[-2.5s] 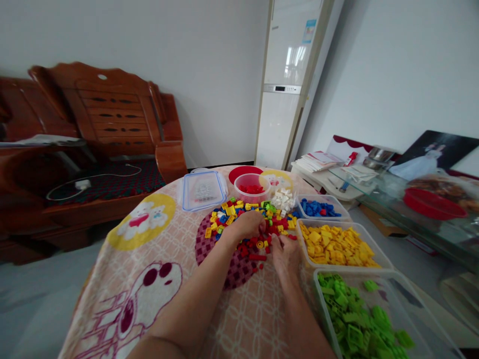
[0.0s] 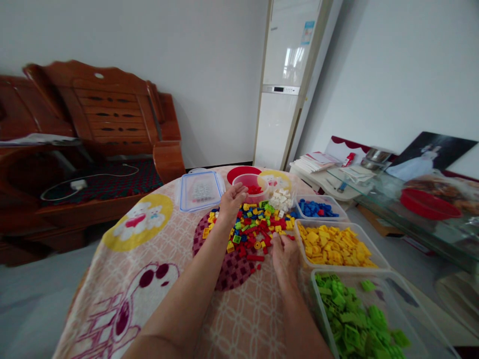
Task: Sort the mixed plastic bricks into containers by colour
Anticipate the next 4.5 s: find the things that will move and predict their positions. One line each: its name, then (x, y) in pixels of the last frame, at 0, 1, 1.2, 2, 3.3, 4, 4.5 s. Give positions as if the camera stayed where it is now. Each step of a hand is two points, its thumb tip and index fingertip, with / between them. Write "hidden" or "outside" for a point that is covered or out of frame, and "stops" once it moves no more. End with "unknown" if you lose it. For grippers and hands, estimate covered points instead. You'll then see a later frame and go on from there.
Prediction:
left hand: (247, 193)/(244, 184) (262, 224)/(265, 222) (259, 219)/(264, 219) (254, 203)/(257, 195) (262, 222)/(265, 221) (249, 195)/(249, 192) (268, 244)/(269, 238)

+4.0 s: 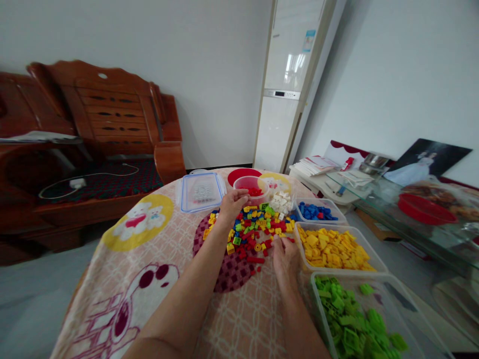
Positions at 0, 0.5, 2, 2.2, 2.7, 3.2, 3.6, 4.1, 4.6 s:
left hand: (250, 197)/(250, 194) (268, 246)/(269, 240) (247, 237)/(250, 230) (248, 237)/(254, 230) (249, 208)/(253, 202) (245, 199)/(246, 192) (248, 214)/(251, 215) (246, 225)/(252, 224) (251, 206)/(250, 203)

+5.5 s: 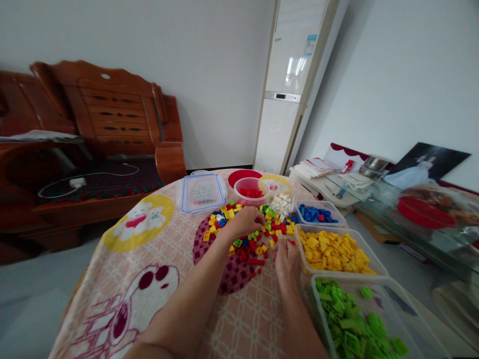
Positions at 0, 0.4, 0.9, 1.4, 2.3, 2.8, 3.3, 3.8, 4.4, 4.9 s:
left hand: (259, 227)/(264, 227) (258, 237)/(262, 235) (259, 224)/(263, 223) (264, 214)/(260, 208) (263, 205)/(255, 198) (242, 200)/(242, 196) (246, 197)/(246, 189) (255, 229)/(261, 231) (259, 239)/(263, 240) (249, 201)/(247, 201)
right hand: (282, 236)/(274, 251) (284, 235)/(274, 250) (283, 235)/(273, 250) (281, 233)/(274, 244) (285, 251)/(275, 260) (277, 236)/(274, 246) (278, 238)/(271, 249) (281, 239)/(274, 255) stops

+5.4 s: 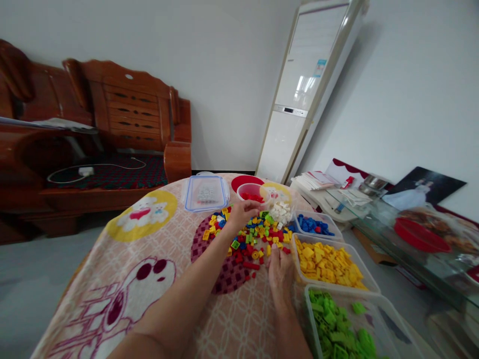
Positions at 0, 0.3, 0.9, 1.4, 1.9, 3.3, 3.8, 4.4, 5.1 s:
left hand: (258, 212)/(261, 207) (264, 238)/(264, 238) (264, 240)/(263, 238) (249, 205)/(247, 207) (250, 204)/(250, 201) (248, 229)/(256, 224) (227, 237)/(233, 234) (227, 230)/(231, 230) (228, 238)/(231, 238)

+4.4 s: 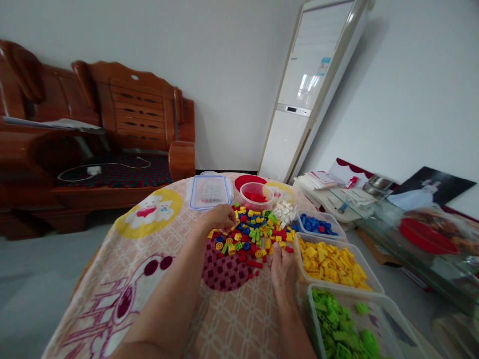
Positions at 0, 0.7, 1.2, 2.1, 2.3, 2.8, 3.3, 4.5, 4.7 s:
left hand: (230, 229)/(234, 229) (231, 236)/(235, 236) (250, 205)/(249, 207) (243, 233)/(243, 234) (245, 244)/(243, 238) (245, 243)/(243, 238) (253, 224)/(251, 220) (249, 203)/(251, 201) (251, 203)/(252, 202)

